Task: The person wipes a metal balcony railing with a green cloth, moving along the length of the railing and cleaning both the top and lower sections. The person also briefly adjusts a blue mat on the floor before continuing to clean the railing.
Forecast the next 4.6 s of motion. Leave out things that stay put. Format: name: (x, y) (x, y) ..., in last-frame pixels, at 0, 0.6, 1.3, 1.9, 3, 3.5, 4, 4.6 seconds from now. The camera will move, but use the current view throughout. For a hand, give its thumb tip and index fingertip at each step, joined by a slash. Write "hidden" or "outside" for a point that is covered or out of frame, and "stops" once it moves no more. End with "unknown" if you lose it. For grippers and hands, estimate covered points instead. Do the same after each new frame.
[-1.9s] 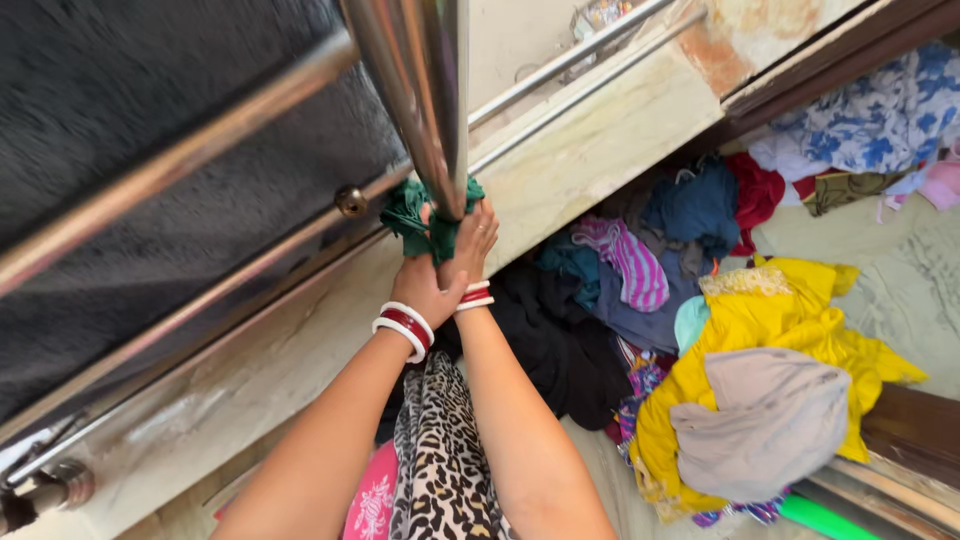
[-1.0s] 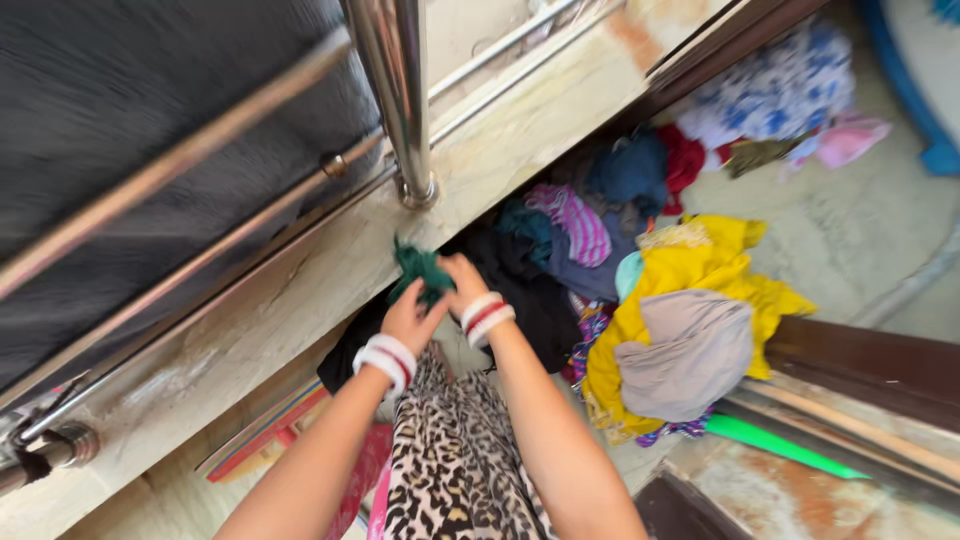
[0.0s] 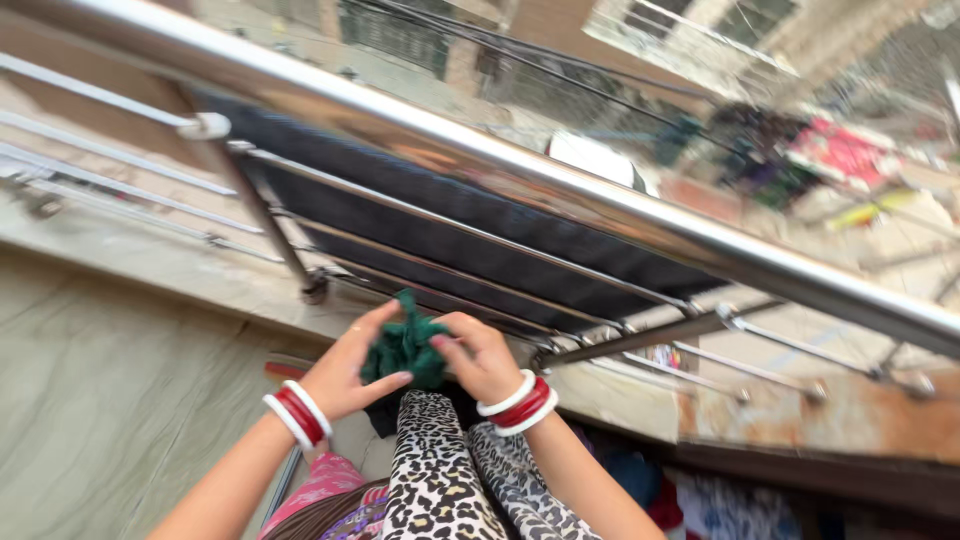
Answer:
green cloth: (408, 348) (191, 318) (133, 246) (214, 115) (260, 221) (257, 238) (205, 233) (274, 239)
left hand: (403, 371)/(392, 325) (181, 351)/(193, 311) (78, 215)/(104, 193) (220, 141)/(227, 116) (281, 235)/(305, 242) (262, 225)/(301, 231) (176, 215)/(235, 224) (210, 262)/(202, 240)
right hand: (441, 346)/(433, 333) (233, 273)/(222, 270) (215, 227)/(214, 222) (304, 265)/(307, 264) (243, 174)/(248, 136) (245, 163)/(222, 118) (236, 180)/(212, 152) (323, 225)/(303, 191)

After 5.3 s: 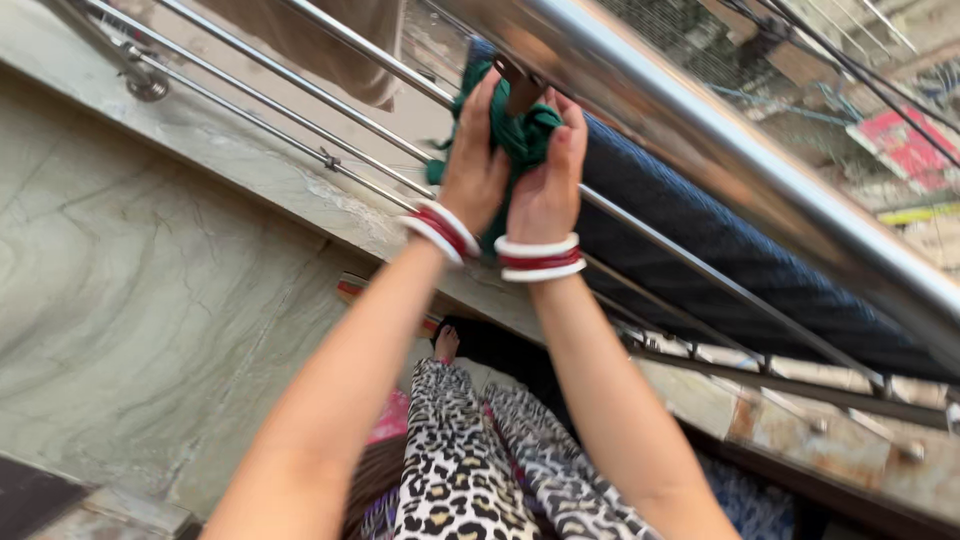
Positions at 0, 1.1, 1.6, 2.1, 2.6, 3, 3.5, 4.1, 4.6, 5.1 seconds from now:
green cloth: (513, 132) (434, 196) (397, 236) (377, 253) (377, 190) (381, 186) (371, 229) (388, 252) (385, 203) (376, 262)
left hand: (495, 146)/(485, 74) (467, 215)/(404, 152) (397, 251)/(388, 225) (354, 267)/(340, 236) (390, 211)/(342, 165) (380, 230)/(362, 203) (367, 245)/(341, 207) (379, 275)/(366, 241) (398, 235)/(388, 206) (359, 282)/(346, 254)
right hand: (566, 143)/(562, 99) (463, 240)/(481, 191) (420, 285)/(418, 269) (389, 294)/(390, 265) (401, 210)/(404, 187) (405, 228)/(405, 227) (419, 239)/(426, 221) (409, 273)/(416, 254) (402, 239)/(407, 226) (408, 265)/(407, 250)

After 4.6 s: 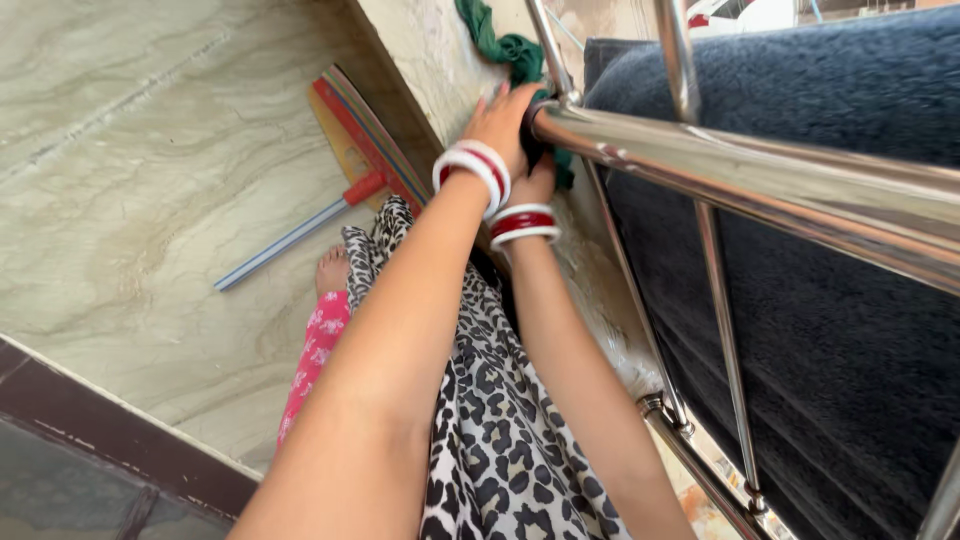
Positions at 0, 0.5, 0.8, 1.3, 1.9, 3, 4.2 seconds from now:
green cloth: (526, 75) (491, 168) (689, 195) (501, 136) (535, 162) outside hidden
left hand: (522, 139)/(536, 85) (459, 190)/(480, 132) (664, 220)/(700, 133) (489, 167)/(501, 99) (513, 192)/(538, 119) outside unknown
right hand: (510, 145)/(523, 129) (521, 196)/(528, 171) (634, 260)/(699, 206) (493, 169)/(520, 137) (564, 194)/(575, 183) outside unknown

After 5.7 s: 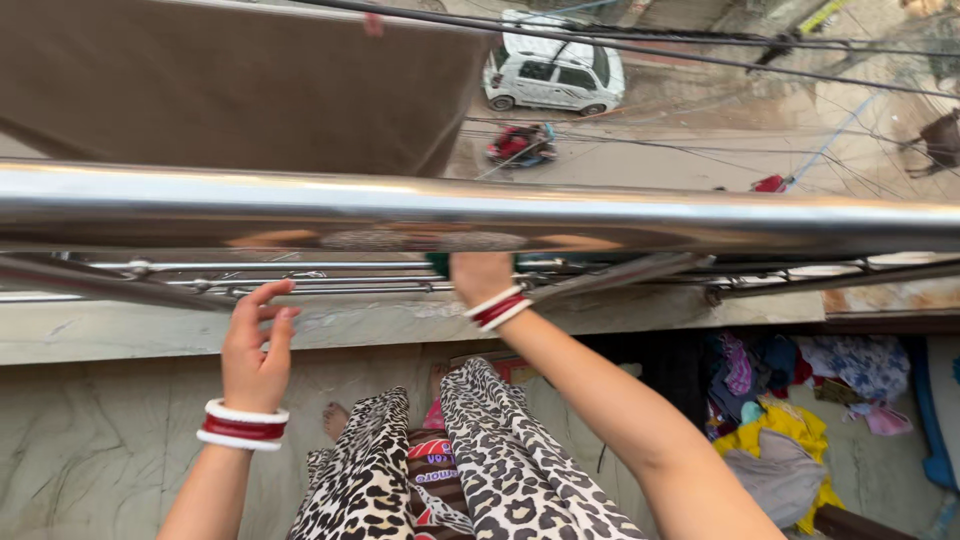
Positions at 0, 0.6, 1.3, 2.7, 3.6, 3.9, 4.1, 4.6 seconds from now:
green cloth: (442, 264) (233, 229) (476, 284) (478, 243) outside (22, 302) (309, 269) (536, 309)
left hand: (289, 311)/(286, 283) (98, 452)/(69, 423) (161, 329)/(148, 306) (133, 362)/(113, 359) outside outside outside (147, 496)/(140, 503)
right hand: (459, 259)/(465, 264) (190, 212)/(190, 205) (494, 301)/(479, 255) (432, 231)/(476, 201) outside (158, 333)/(30, 224) (360, 279)/(287, 200) (540, 331)/(546, 295)

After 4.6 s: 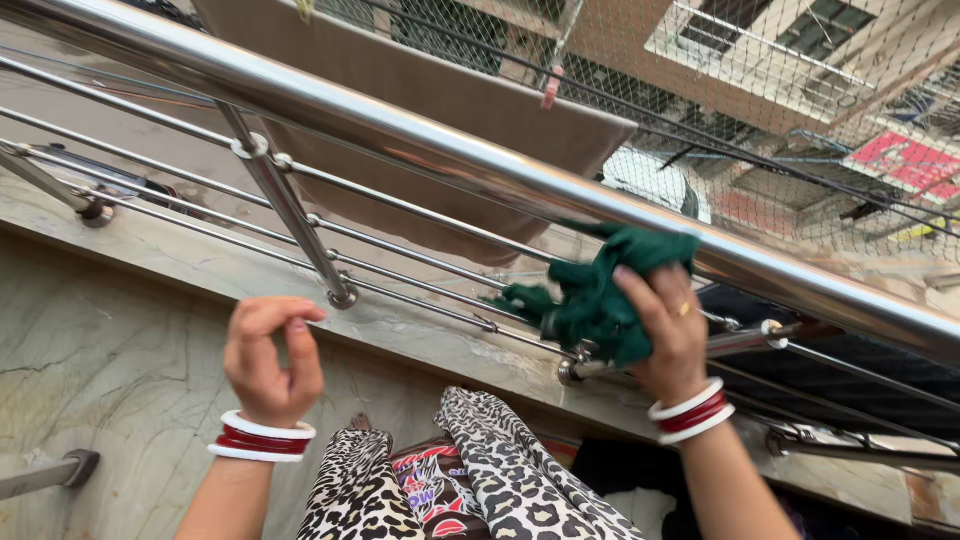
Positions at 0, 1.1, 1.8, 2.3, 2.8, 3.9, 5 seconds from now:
green cloth: (603, 294) (406, 284) (566, 331) (558, 357) (543, 328) (372, 303) (571, 320)
left hand: (298, 313)/(300, 307) (186, 404)/(180, 397) (290, 356)/(284, 342) (399, 360)/(401, 344) (283, 396)/(272, 384) (205, 489)/(188, 487) (413, 464)/(387, 436)
right hand: (600, 321)/(615, 276) (424, 286)/(426, 280) (599, 365)/(592, 315) (580, 330)/(569, 325) (572, 322)/(581, 319) (412, 312)/(394, 291) (556, 338)/(571, 312)

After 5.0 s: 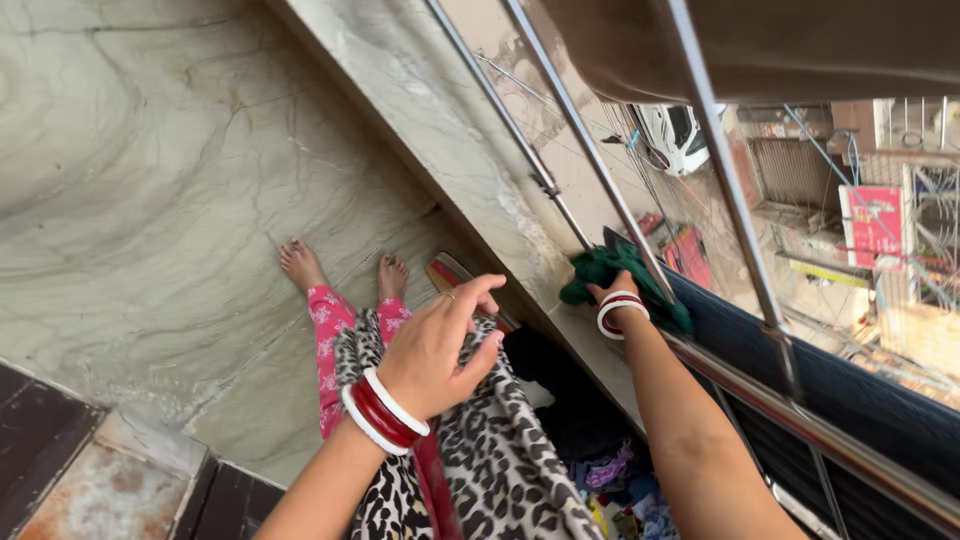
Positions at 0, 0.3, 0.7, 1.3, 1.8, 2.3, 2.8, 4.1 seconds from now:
green cloth: (615, 280) (620, 281) (530, 128) (562, 163) (524, 264) (630, 307) (919, 83) outside
left hand: (499, 337)/(496, 275) (412, 309)/(403, 247) (360, 326)/(351, 261) (231, 268)/(203, 200) (272, 320)/(285, 280) (537, 303)/(529, 264) (856, 89)/outside (792, 13)/outside
right hand: (588, 284)/(617, 273) (580, 256)/(609, 256) (498, 132)/(510, 108) (553, 171)/(572, 165) (532, 284)/(528, 260) (699, 315)/(667, 299) (909, 100)/outside (814, 135)/(929, 51)

